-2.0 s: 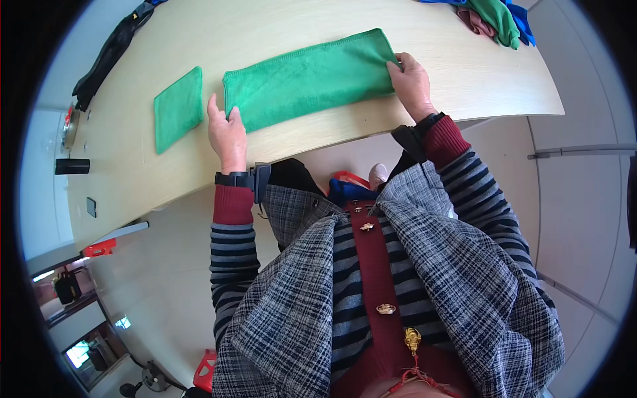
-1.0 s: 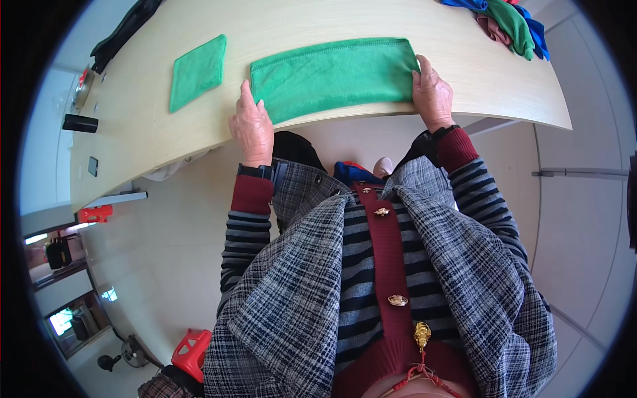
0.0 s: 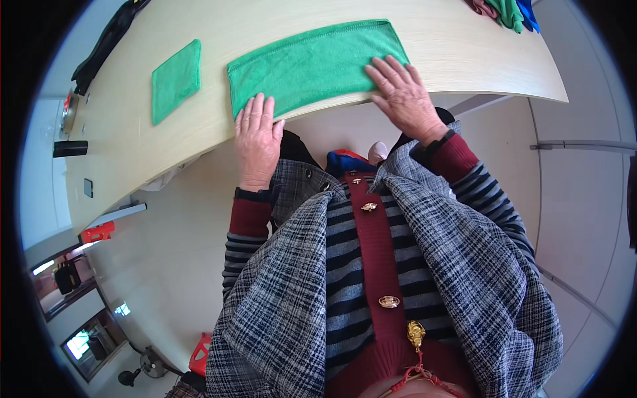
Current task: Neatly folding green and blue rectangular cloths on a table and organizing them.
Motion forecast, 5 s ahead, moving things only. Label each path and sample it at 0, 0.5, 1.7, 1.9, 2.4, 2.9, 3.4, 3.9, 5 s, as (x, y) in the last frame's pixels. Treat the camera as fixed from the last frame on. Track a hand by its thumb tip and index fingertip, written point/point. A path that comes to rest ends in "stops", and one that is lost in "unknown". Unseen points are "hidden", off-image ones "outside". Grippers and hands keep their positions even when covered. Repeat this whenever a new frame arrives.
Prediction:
large green cloth: (317, 67) (317, 67) (317, 67) (317, 67) (317, 67) (317, 67) (315, 63) (324, 65) (319, 48)
left hand: (280, 121)/(271, 100) (323, 106)/(322, 88) (292, 82)/(283, 60) (276, 86)/(265, 63) (307, 85)/(301, 63) (263, 95)/(245, 82) (251, 87)/(237, 91) (256, 73)/(248, 52) (231, 43)/(221, 38)
right hand: (373, 98)/(369, 66) (334, 87)/(329, 69) (327, 67)/(326, 41) (351, 54)/(353, 30) (306, 84)/(303, 61) (396, 61)/(394, 41) (344, 64)/(343, 40) (378, 44)/(372, 25) (400, 5)/outside

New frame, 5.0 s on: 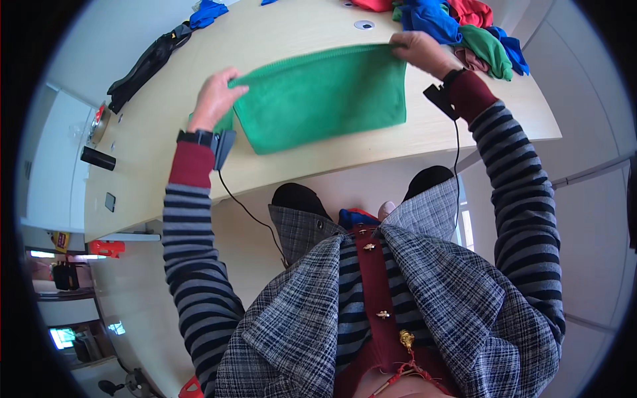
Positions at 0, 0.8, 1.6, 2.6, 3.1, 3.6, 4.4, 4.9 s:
large green cloth: (322, 98) (317, 69) (332, 95) stops
left hand: (246, 88)/(238, 83) (252, 145)/(252, 138) (293, 124)/(281, 99) (290, 122)/(281, 98) (315, 89)/(303, 68) (287, 81)/(272, 64) (300, 71)/(283, 60) (313, 99)/(290, 85)
right hand: (393, 52)/(391, 47) (405, 105)/(403, 100) unknown

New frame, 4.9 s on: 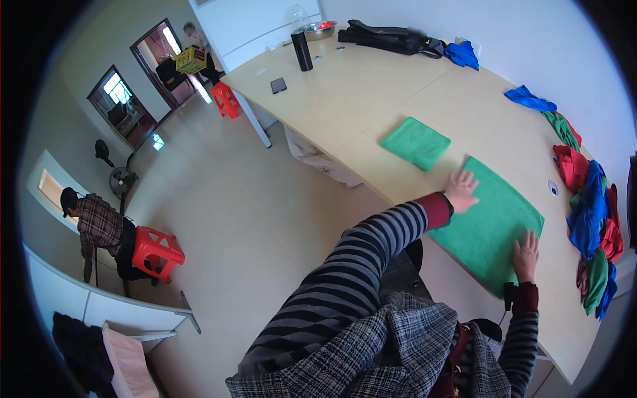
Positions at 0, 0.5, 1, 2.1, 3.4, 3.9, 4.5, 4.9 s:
left hand: (474, 202)/(472, 180) (466, 230)/(467, 210) (440, 216)/(441, 197) (440, 234)/(449, 223) (424, 223)/(435, 207) (388, 243)/(399, 231) (330, 261)/(340, 253) (351, 269)/(359, 261)
right hand: (517, 246)/(529, 233) (499, 263)/(508, 248) (517, 285)/(530, 273) (506, 292)/(516, 268) (588, 289)/(591, 285) (507, 301)/(510, 290) (463, 334)/(464, 326) (468, 337)/(470, 328)

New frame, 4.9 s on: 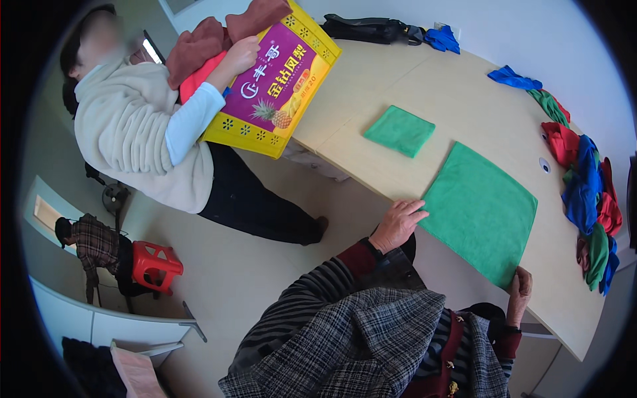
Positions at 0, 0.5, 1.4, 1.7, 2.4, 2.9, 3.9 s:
large green cloth: (481, 211) (493, 127) (509, 118) (504, 127) (505, 121) (505, 121) (515, 113)
left hand: (416, 222)/(425, 212) (441, 141)/(447, 135) (467, 97)/(462, 95) (468, 105)/(460, 103) (465, 103)/(459, 105) (465, 105)/(458, 104) (497, 114)/(499, 108)
right hand: (516, 277)/(517, 269) (522, 198)/(522, 176) (544, 137)/(546, 142) (537, 142)/(541, 148) (539, 148)/(540, 155) (537, 149)/(540, 156) (489, 144)/(498, 128)

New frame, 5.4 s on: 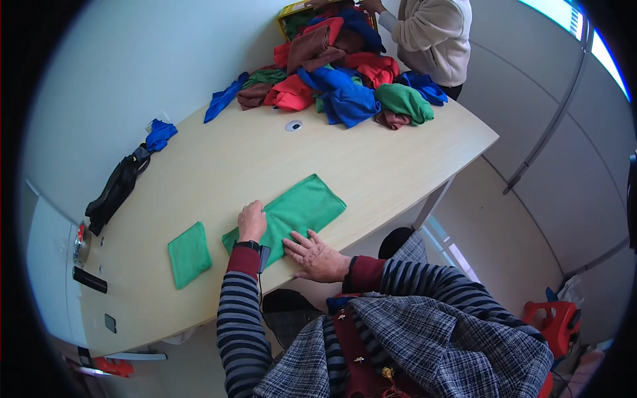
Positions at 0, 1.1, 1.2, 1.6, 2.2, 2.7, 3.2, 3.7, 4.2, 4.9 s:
large green cloth: (287, 219) (287, 219) (287, 219) (287, 219) (278, 226) (291, 234) stops
left hand: (264, 214)/(260, 210) (276, 236)/(267, 218) (277, 244)/(267, 226) (270, 252)/(259, 237) (267, 254)/(257, 239) (269, 264)/(260, 248) (272, 253)/(265, 239) (262, 259)/(253, 244) unknown
right hand: (297, 275)/(287, 247) (295, 269)/(289, 248) (293, 260)/(289, 242) (292, 230)/(289, 208) (305, 210)/(303, 190) (316, 221)/(313, 200) (300, 231)/(296, 209) (302, 230)/(297, 210) (309, 231)/(305, 214) (311, 229)/(308, 214)

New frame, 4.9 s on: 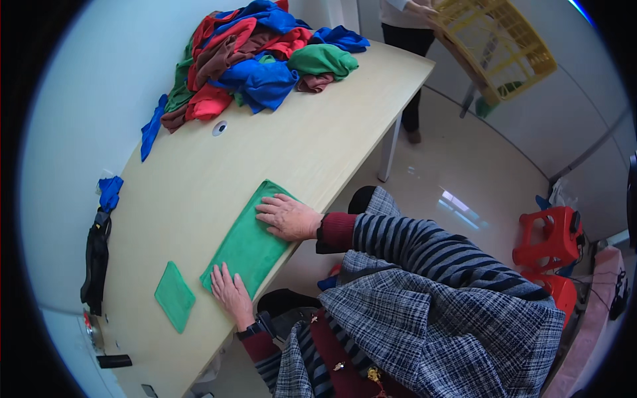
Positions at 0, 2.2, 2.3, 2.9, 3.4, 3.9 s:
left hand: (235, 277)/(221, 266) (241, 268)/(225, 259) (241, 269)/(225, 260) (240, 269)/(224, 261) (252, 279)/(235, 273) (278, 292)/(259, 286)
right hand: (270, 232)/(261, 218) (276, 221)/(263, 210) (277, 221)/(263, 210) (235, 173)/(223, 157) (246, 164)/(231, 154) (276, 202)/(258, 195)

